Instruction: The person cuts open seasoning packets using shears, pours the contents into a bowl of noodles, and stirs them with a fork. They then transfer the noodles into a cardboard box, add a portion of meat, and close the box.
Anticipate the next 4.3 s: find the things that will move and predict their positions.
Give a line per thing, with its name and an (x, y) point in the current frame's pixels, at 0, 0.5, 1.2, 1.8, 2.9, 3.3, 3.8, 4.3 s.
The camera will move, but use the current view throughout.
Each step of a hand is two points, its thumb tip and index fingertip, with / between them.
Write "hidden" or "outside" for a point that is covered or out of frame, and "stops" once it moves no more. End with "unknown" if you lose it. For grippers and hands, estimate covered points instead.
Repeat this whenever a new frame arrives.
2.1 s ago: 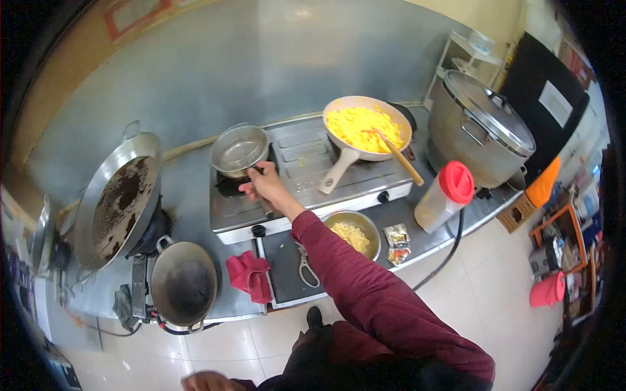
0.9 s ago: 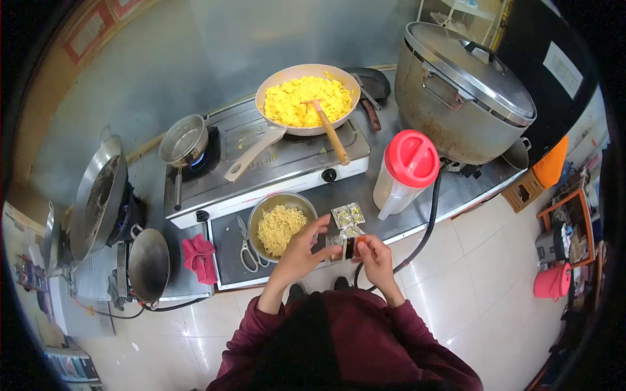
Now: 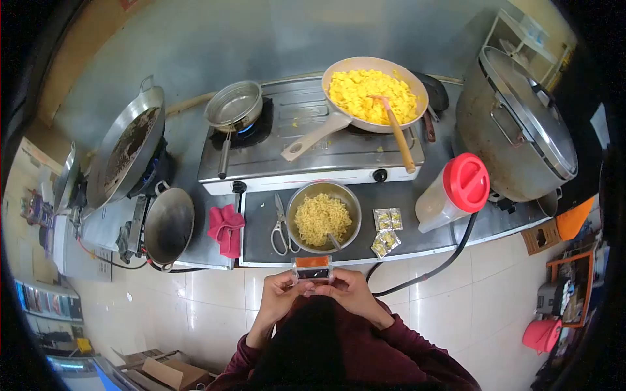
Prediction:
clear sauce and oil sachet: (313, 270) (285, 260) (303, 273) (256, 269) (207, 254) (215, 230) (222, 236) (223, 235)
metal kitchen shears: (282, 228) (282, 228) (282, 228) (282, 228) (279, 238) (270, 278) (261, 274) (261, 270)
left hand: (309, 284)/(309, 284) (287, 275)/(284, 281) (297, 285)/(300, 283) (256, 277)/(252, 261) (211, 249)/(215, 245) (226, 233)/(228, 224) (231, 241)/(237, 230) (232, 241)/(237, 230)
right hand: (320, 284)/(332, 288) (295, 275)/(307, 279) (315, 281)/(316, 275) (270, 273)/(266, 260) (284, 258)/(288, 254) (268, 304)/(271, 288) (266, 300)/(272, 284) (266, 294)/(271, 282)

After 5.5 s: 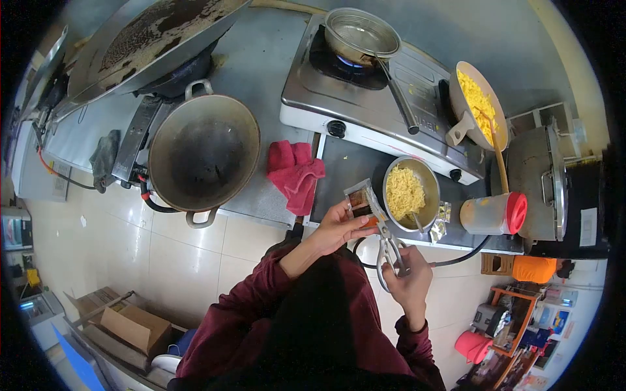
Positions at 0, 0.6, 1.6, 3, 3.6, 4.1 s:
clear sauce and oil sachet: (363, 205) (361, 210) (379, 187) (430, 191) stops
metal kitchen shears: (385, 240) (383, 240) (383, 224) (525, 239) stops
left hand: (366, 219)/(370, 200) (365, 224)/(370, 206) (382, 204)/(388, 188) (432, 193)/(435, 186) stops
right hand: (388, 265)/(400, 259) (384, 258)/(396, 255) (363, 228)/(373, 217) (443, 195)/(443, 190) (443, 200)/(444, 193) (447, 196)/(448, 190)

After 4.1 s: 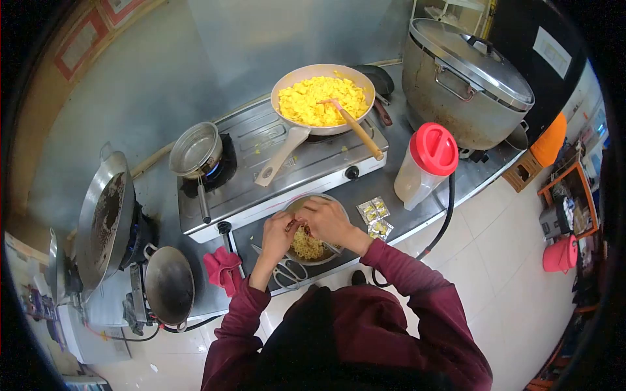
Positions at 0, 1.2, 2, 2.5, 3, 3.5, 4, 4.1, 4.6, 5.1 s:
clear sauce and oil sachet: (297, 224) (267, 256) (271, 248) (271, 248) (271, 248) (271, 248) (271, 248) (271, 248) (271, 248) hidden
silver foil seasoning packet: (373, 209) (371, 210) (306, 267) (258, 323) (302, 279) (318, 269) (316, 250) (312, 246) (303, 236) (300, 228)
left hand: (300, 223)/(297, 219) (266, 263)/(259, 257) (302, 265)/(294, 260) (257, 306)/(254, 307) (299, 267)/(294, 263) (311, 253)/(312, 247) (305, 252)/(307, 249) (302, 256)/(303, 254) (285, 265)/(283, 260) (297, 231)/(294, 228)
right hand: (307, 222)/(301, 218) (377, 209)/(387, 205) (345, 251)/(346, 235) (346, 230)/(343, 228) (308, 268)/(302, 259) (323, 252)/(321, 249) (314, 229)/(314, 233) (313, 223)/(315, 225) (307, 216)/(310, 218) (310, 223)/(313, 215)

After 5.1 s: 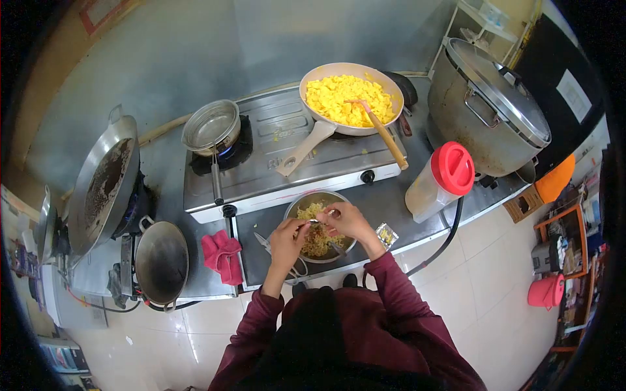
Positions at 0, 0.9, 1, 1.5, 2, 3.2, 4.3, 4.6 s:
silver foil seasoning packet: (314, 224) (319, 222) (319, 222) (319, 222) (318, 222) (270, 240) stops
silver foil seasoning packet: (386, 236) (386, 236) (386, 236) (386, 236) (386, 236) (359, 260) (305, 229) (310, 229)
left hand: (309, 227)/(306, 223) (312, 225)/(310, 219) (313, 224)/(312, 219) (314, 226)/(311, 221) (314, 223)/(314, 220) (357, 252)/(352, 244) (283, 222)/(288, 220) (330, 241)/(321, 224)
right hand: (322, 220)/(325, 213) (330, 220)/(328, 213) (329, 220)/(327, 213) (330, 222)/(328, 217) (332, 221)/(330, 217) (363, 262)/(369, 251) (323, 217)/(320, 222) (320, 212)/(322, 208)

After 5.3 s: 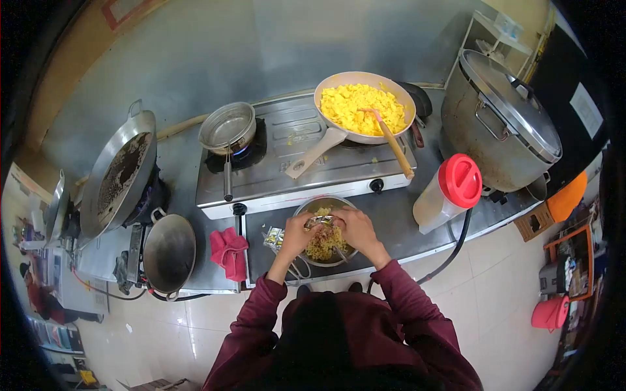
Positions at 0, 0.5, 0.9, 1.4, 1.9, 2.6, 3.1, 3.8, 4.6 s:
silver foil seasoning packet: (319, 221) (285, 222) (281, 237) (283, 236) (283, 236) hidden hidden hidden hidden
steel bowl of noodles: (326, 233) (326, 231) (333, 234) (367, 270) (463, 354) outside hidden hidden hidden
metal fork: (341, 255) (341, 255) (341, 255) (341, 255) (341, 255) outside outside hidden hidden
left hand: (320, 226)/(317, 217) (293, 221)/(291, 215) (281, 253)/(277, 229) (341, 299)/(340, 288) (447, 372)/(448, 364) outside unknown
right hand: (338, 220)/(334, 214) (357, 222)/(366, 207) (361, 246)/(368, 244) (381, 312)/(388, 314) outside unknown

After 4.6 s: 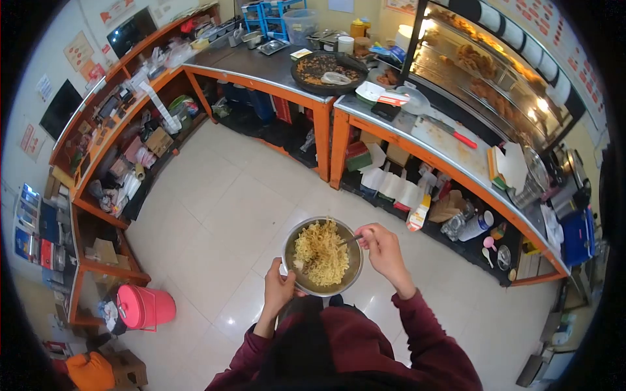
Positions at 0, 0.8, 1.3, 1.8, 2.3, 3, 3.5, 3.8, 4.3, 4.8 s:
steel bowl of noodles: (322, 256) (297, 133) (313, 107) (318, 99) (321, 91) (354, 102) (385, 111) (392, 109) (423, 125) (483, 159)
metal fork: (348, 240) (325, 112) (324, 92) (315, 93) (348, 95) (383, 95) (412, 96) (434, 121) (450, 102) (491, 173)
left hand: (292, 272)/(289, 262) (274, 146)/(273, 140) (294, 117)/(291, 113) (299, 110)/(297, 107) (305, 102)/(301, 99) (331, 105)/(329, 99) (362, 110)/(362, 105) (369, 108)/(370, 103) (400, 123)/(401, 119) (467, 155)/(467, 149)
right hand: (366, 232)/(359, 235) (339, 112)/(336, 113) (338, 89)/(334, 92) (326, 102)/(321, 99) (360, 91)/(358, 94) (360, 97)/(357, 87) (419, 102)/(417, 95) (459, 122)/(453, 126) (460, 105)/(458, 102) (506, 180)/(498, 179)

